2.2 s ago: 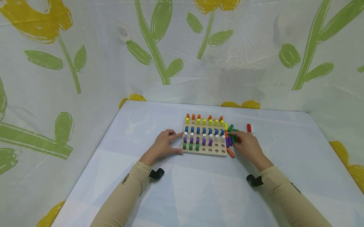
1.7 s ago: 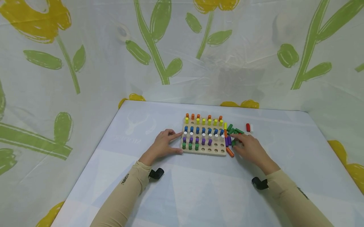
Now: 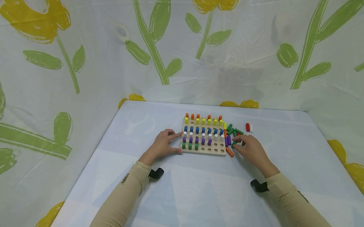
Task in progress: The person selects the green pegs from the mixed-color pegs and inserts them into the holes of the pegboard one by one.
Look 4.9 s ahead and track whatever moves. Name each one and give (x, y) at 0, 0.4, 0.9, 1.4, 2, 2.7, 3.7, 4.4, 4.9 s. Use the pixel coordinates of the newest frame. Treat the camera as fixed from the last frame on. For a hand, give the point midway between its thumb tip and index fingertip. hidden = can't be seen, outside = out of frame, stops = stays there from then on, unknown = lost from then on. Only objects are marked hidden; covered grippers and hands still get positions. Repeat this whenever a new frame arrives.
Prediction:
green peg: (234, 144) (234, 144) (232, 145) (229, 145) (226, 145) (223, 146) (217, 146) (212, 146) (209, 147)
right hand: (232, 144) (233, 144) (231, 145) (227, 146) (224, 147) (219, 147) (213, 148) (209, 148) (206, 148)

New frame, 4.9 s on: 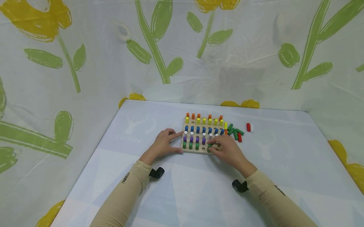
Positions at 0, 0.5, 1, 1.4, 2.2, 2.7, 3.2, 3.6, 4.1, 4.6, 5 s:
right hand: (206, 147) (204, 147) (203, 147) (202, 147) (204, 147) (206, 147) (208, 148) (211, 148) (213, 148) (216, 147) (219, 147)

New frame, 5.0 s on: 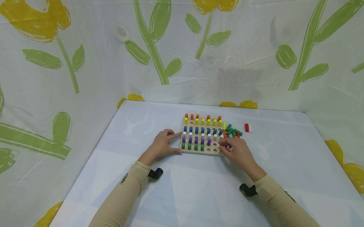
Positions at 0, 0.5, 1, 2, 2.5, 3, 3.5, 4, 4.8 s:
right hand: (218, 147) (220, 146) (224, 145) (227, 140) (228, 138) (229, 136) (230, 133) stops

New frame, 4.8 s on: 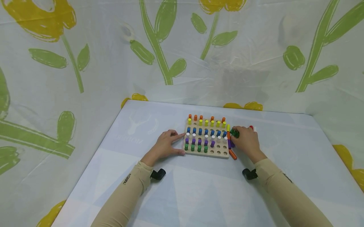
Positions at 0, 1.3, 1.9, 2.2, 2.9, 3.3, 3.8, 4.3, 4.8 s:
right hand: (232, 134) (236, 133) (234, 135) (234, 135) (235, 135) (235, 136) (234, 137) (233, 139) (231, 141)

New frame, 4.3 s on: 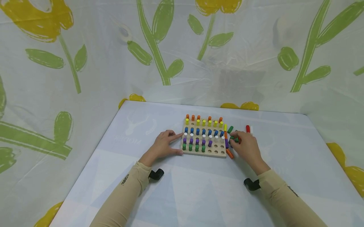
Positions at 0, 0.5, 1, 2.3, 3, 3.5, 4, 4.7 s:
green peg: (233, 138) (231, 139) (229, 141) (222, 145) (216, 146) (213, 146) (212, 147) (210, 149)
right hand: (230, 138) (228, 141) (227, 142) (219, 146) (213, 147) (210, 148) stops

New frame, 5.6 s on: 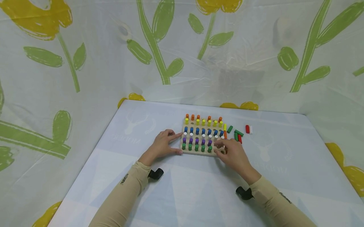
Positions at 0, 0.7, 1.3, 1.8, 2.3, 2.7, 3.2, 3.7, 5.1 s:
right hand: (213, 149) (219, 147) (225, 147) (228, 147) (231, 145) (233, 143) (234, 141) stops

